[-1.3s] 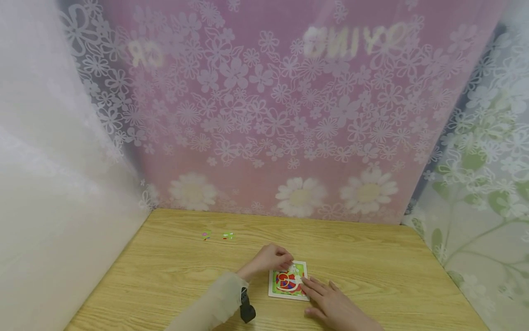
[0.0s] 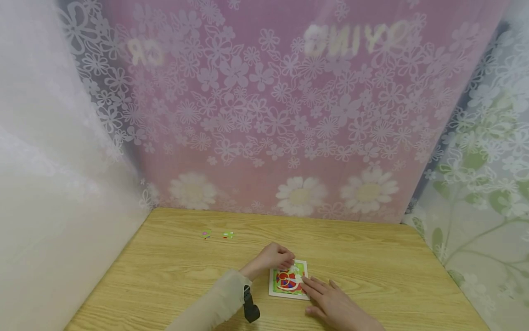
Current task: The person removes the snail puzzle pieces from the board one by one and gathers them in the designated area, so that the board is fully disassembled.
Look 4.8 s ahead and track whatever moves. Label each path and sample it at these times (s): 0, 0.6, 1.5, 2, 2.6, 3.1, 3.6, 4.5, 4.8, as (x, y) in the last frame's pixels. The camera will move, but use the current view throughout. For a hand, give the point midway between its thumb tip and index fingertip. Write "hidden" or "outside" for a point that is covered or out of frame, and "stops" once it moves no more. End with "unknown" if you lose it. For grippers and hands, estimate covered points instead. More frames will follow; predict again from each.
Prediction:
light green corner puzzle piece: (299, 268) (299, 268) (299, 268) (299, 268) (299, 265) (299, 262) (290, 256) (271, 245) (265, 240)
left hand: (300, 256) (300, 257) (300, 258) (302, 260) (303, 258) (302, 256) (294, 249) (275, 239) (269, 234)

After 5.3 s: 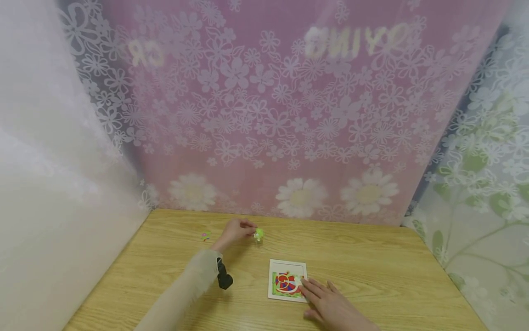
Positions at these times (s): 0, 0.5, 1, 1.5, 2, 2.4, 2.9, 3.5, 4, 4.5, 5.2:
left hand: (262, 228) (259, 230) (260, 232) (257, 233) (259, 224) (265, 224) (275, 242) (286, 260) (288, 266) stops
right hand: (306, 299) (306, 299) (306, 299) (306, 299) (306, 298) (306, 298) (304, 294) (289, 303) stops

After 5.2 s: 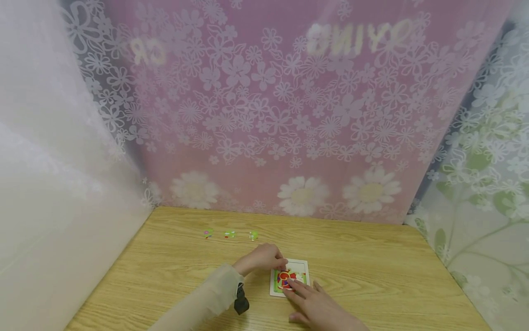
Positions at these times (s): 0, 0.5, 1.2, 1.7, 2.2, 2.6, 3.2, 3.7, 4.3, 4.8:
red puzzle piece with green edge: (282, 276) (282, 276) (282, 276) (282, 275) (280, 266) (275, 261) (252, 251) (229, 245) (206, 242) (200, 249)
left hand: (291, 266) (291, 266) (284, 270) (284, 271) (281, 261) (277, 255) (255, 245) (232, 239) (210, 235) (204, 242)

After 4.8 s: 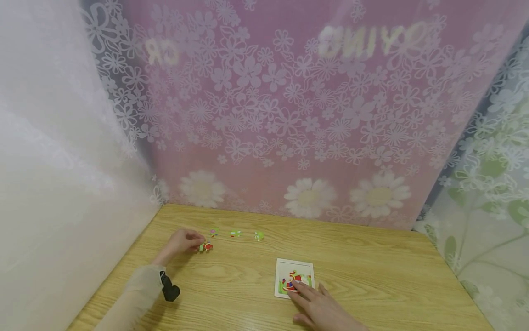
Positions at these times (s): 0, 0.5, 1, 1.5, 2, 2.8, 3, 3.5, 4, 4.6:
left hand: (210, 241) (213, 243) (215, 245) (214, 230) (227, 228) (264, 246) (272, 247) (288, 252) (300, 260) (303, 266)
right hand: (295, 302) (295, 301) (295, 302) (295, 303) (296, 302) (301, 300) (305, 301) (309, 303) stops

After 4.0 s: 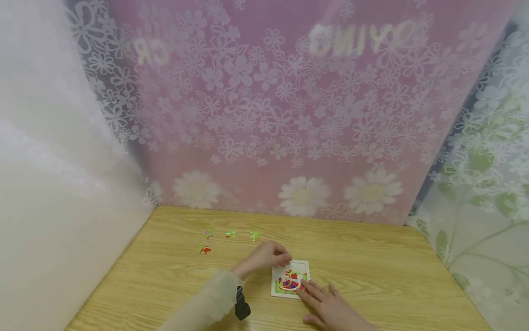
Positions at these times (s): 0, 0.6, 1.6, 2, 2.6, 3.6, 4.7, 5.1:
red and purple multicolored puzzle piece: (292, 276) (292, 276) (292, 276) (293, 275) (291, 273) (271, 256) (232, 247) (228, 253)
left hand: (296, 258) (299, 264) (298, 272) (298, 272) (298, 268) (277, 247) (239, 238) (235, 243)

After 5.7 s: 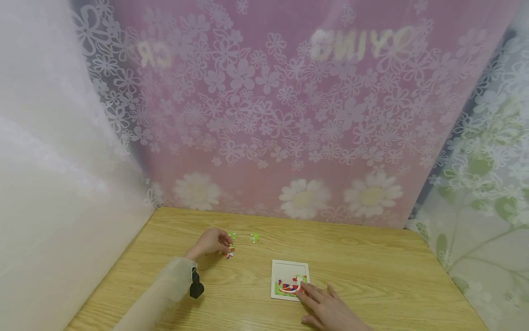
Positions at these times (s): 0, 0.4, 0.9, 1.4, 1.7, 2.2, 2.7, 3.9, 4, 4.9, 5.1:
white, green and red puzzle piece: (301, 279) (301, 279) (301, 279) (301, 279) (301, 279) (301, 279) (301, 279) (302, 279) (302, 279) (301, 269) (298, 264)
left hand: (237, 247) (238, 241) (244, 232) (260, 236) (274, 239) (293, 248) (304, 264) (309, 273) (308, 273) (305, 263) (302, 258)
right hand: (303, 303) (304, 303) (304, 302) (305, 302) (308, 303) (311, 306) (313, 308) unknown

